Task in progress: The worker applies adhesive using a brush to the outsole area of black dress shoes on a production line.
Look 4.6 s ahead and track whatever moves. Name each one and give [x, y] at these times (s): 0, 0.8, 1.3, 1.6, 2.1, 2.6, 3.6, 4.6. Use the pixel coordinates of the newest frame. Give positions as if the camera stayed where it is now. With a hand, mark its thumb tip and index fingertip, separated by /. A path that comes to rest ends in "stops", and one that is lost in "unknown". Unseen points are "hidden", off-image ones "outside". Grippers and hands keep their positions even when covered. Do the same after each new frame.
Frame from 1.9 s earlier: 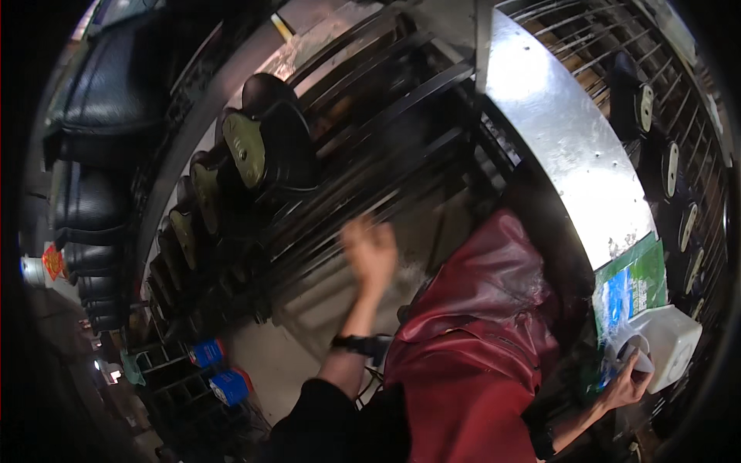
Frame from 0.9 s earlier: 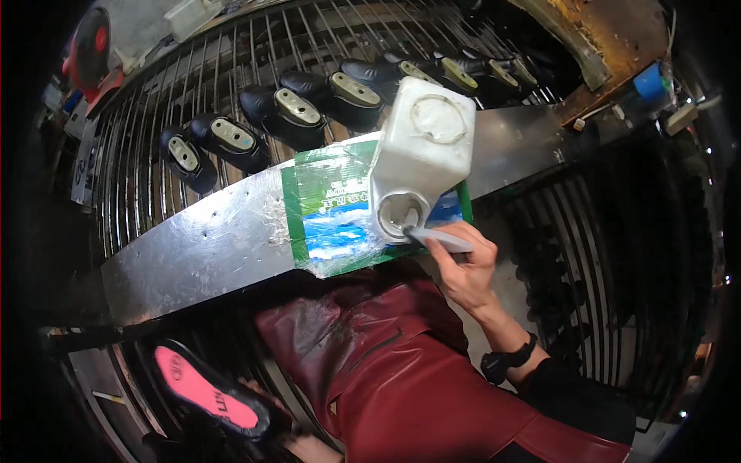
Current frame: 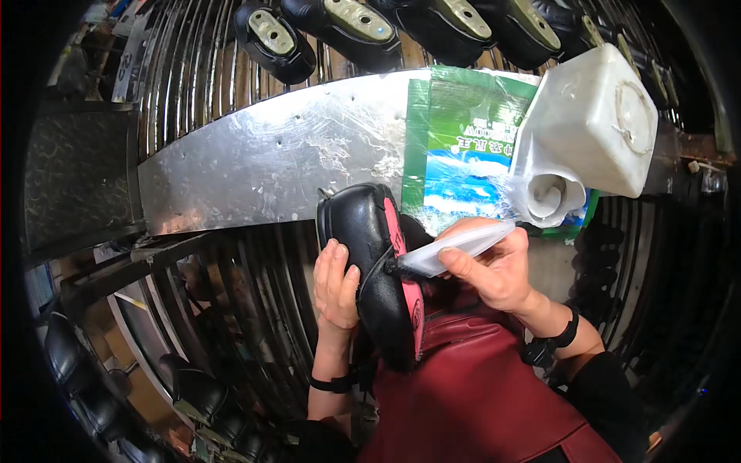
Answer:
white-handled glue brush: [454, 249] [450, 261] [486, 367] [490, 361] [532, 358] [578, 220] [496, 326] [508, 307]
black dress shoe with pink underside: [373, 272] [376, 276] [381, 280] [389, 278] [378, 233] [329, 185] [404, 256] [389, 284]
left hand: [356, 272]/[351, 265] [357, 264]/[353, 255] [363, 263]/[355, 244] [366, 259]/[353, 231] [361, 227]/[335, 170] [334, 268]/[298, 189] [363, 291]/[378, 238] [353, 331]/[362, 266]
right hand: [445, 255]/[443, 247] [444, 266]/[441, 260] [478, 378]/[467, 367] [483, 367]/[479, 353] [517, 370]/[516, 359] [578, 220]/[574, 209] [491, 334]/[489, 323] [502, 305]/[495, 300]

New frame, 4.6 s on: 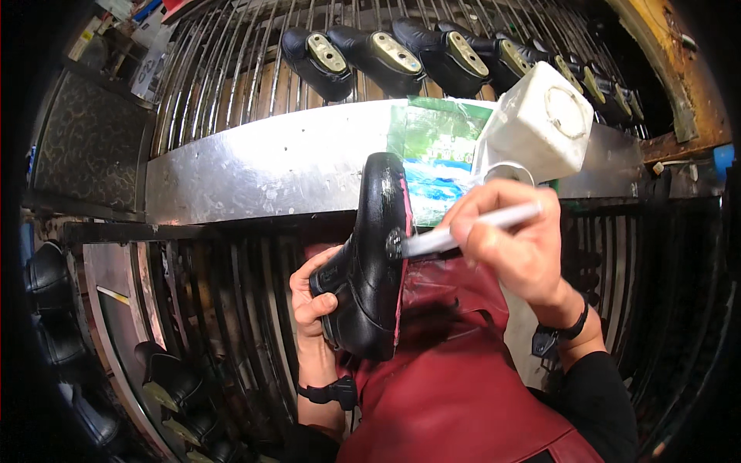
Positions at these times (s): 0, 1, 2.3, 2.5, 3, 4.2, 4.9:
white-handled glue brush: [463, 230] [461, 311] [493, 197] [499, 190] [500, 188] [515, 130] [554, 139]
black dress shoe with pink underside: [368, 260] [358, 225] [251, 89] [262, 76] [280, 65] [294, 64] [294, 64]
left hand: [334, 300]/[345, 247] [307, 230]/[340, 213] [247, 81]/[225, 86] [261, 59]/[236, 65] [309, 102]/[284, 64] [300, 445]/[308, 443] outside
right hand: [457, 224]/[453, 229] [447, 331]/[446, 307] [507, 184]/[504, 201] [512, 178]/[509, 195] [517, 180]/[509, 191] [542, 138]/[540, 112] [585, 146]/[580, 131]

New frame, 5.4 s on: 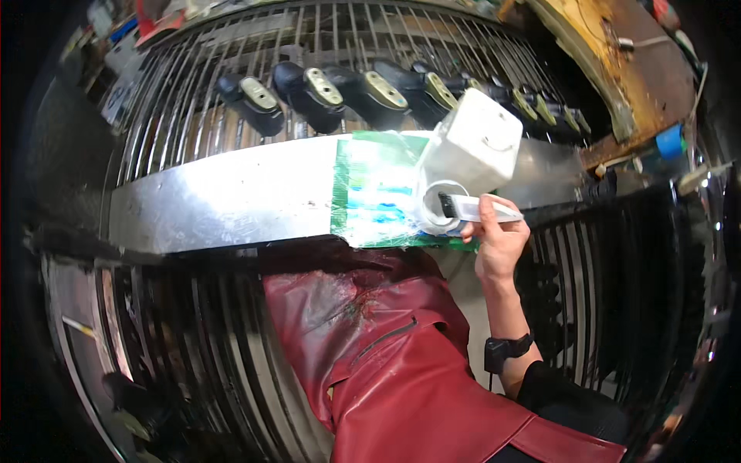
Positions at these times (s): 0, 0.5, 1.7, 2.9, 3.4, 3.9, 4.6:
white-handled glue brush: [479, 210] [455, 223] [372, 211] [418, 352] [407, 265] [417, 247] [428, 203]
black dress shoe with pink underside: [245, 456] [219, 303] [314, 280] [329, 277] [331, 274] [337, 269] [321, 204]
left hand: [201, 357]/[190, 358] [179, 305]/[190, 269] [308, 286]/[305, 271] [322, 267]/[305, 240] [319, 263]/[308, 233] [326, 259]/[308, 223] [317, 223]/[305, 167]
right hand: [485, 198]/[480, 198] [447, 221]/[451, 215] [367, 205]/[366, 211] [411, 357]/[408, 342] [405, 263]/[401, 267] [416, 239]/[409, 247] [429, 229]/[415, 199]

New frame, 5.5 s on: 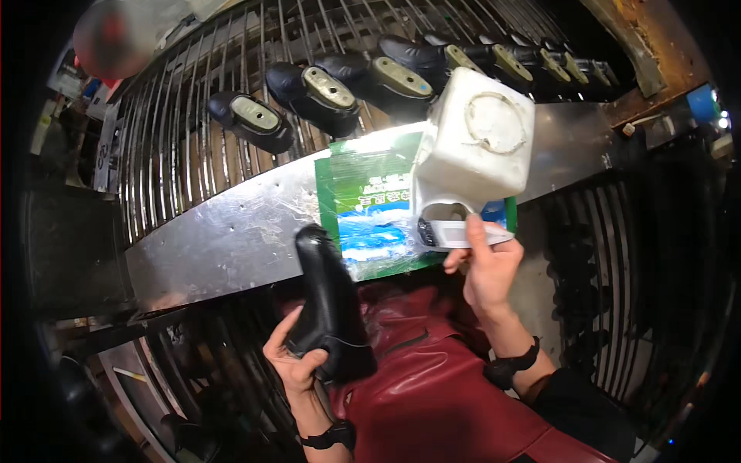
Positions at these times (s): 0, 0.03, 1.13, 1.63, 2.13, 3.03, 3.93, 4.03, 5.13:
white-handled glue brush: [463, 234] [464, 234] [402, 378] [397, 403] [393, 325] [345, 270] [437, 247] [460, 236] hidden
black dress shoe with pink underside: [331, 307] [334, 309] [315, 318] [306, 314] [300, 292] [297, 338] [189, 128] [214, 119] hidden
left hand: [324, 351]/[299, 308] [326, 353]/[301, 309] [286, 321]/[302, 294] [262, 303]/[291, 283] [336, 298]/[315, 275] [292, 383]/[280, 321] [193, 147]/[177, 171] [214, 133]/[193, 158] [606, 385]/[605, 378]
right hand: [474, 220]/[462, 227] [478, 217]/[464, 225] [394, 390]/[392, 377] [393, 414]/[382, 400] [419, 344]/[363, 332] [343, 259]/[353, 261] [464, 274]/[450, 244] [478, 268]/[462, 236] [553, 407]/[553, 403]

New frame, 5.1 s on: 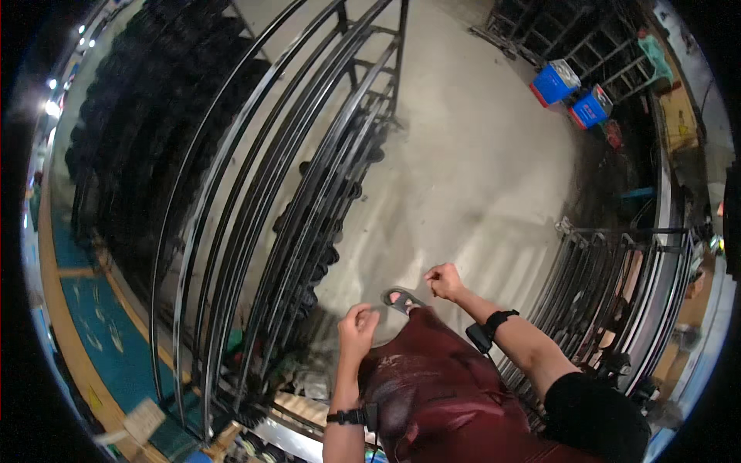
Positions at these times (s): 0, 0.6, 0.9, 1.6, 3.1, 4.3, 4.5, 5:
black rubber sole: hidden [358, 132] [367, 128] [472, 174] [269, 418] [198, 402] [201, 409] hidden
black rubber sole: hidden [357, 134] [366, 131] [475, 180] [284, 430] stops
black rubber sole: hidden [356, 151] [362, 150] [386, 182] outside [322, 461] outside outside
black rubber sole: hidden [354, 153] [361, 153] [387, 188] [318, 454] [332, 449] stops
left hand: [375, 315]/[368, 309] [381, 172]/[378, 179] [375, 172]/[373, 176] [390, 205]/[392, 205] [332, 444]/[336, 454] [340, 450]/[349, 452] [340, 456]/[344, 458] outside
right hand: [427, 281]/[424, 279] [392, 165]/[398, 169] [385, 147]/[390, 153] [501, 197]/[506, 197] [293, 425]/[268, 398] [209, 420]/[197, 418] [211, 422]/[199, 420] outside/[241, 457]

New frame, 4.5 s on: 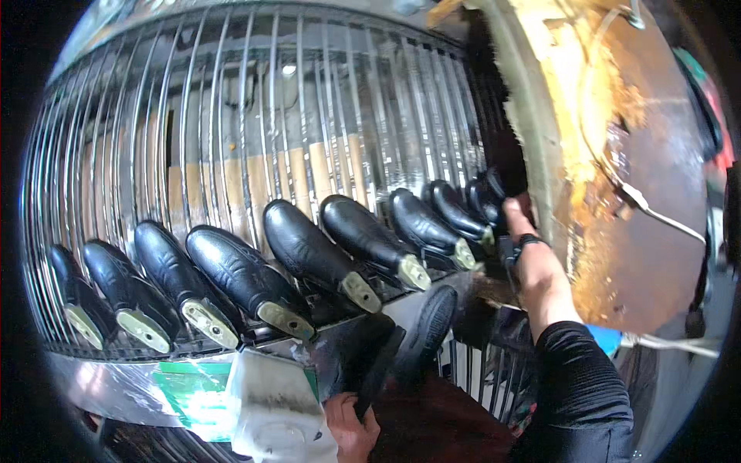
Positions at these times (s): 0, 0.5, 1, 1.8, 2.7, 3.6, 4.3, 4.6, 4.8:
black rubber sole: [428, 330] [428, 330] [428, 330] [437, 325] [473, 202] hidden hidden hidden hidden
black rubber sole: [380, 366] [496, 223] [485, 203] [502, 200] [502, 200] hidden hidden hidden hidden
black rubber sole: [351, 357] [351, 357] [355, 352] [395, 268] [425, 228] hidden hidden hidden hidden
stack of black rubber soles: [429, 382] [429, 382] [429, 382] [429, 382] [429, 382] [429, 382] [429, 382] [418, 391] [414, 404]
left hand: [370, 406]/[352, 397] [440, 378]/[420, 339] [359, 392]/[333, 380] [400, 295]/[390, 309] [447, 235]/[438, 241] [430, 435]/[426, 435] [416, 404]/[415, 392] [415, 395]/[414, 388] [409, 407]/[405, 405]
right hand: [496, 200]/[511, 189] [466, 277]/[489, 231] [503, 205]/[510, 204] [409, 359]/[436, 339] [483, 221]/[490, 202] [419, 449]/[419, 444] [413, 412]/[402, 409] [416, 408]/[409, 400] [409, 421]/[401, 415]

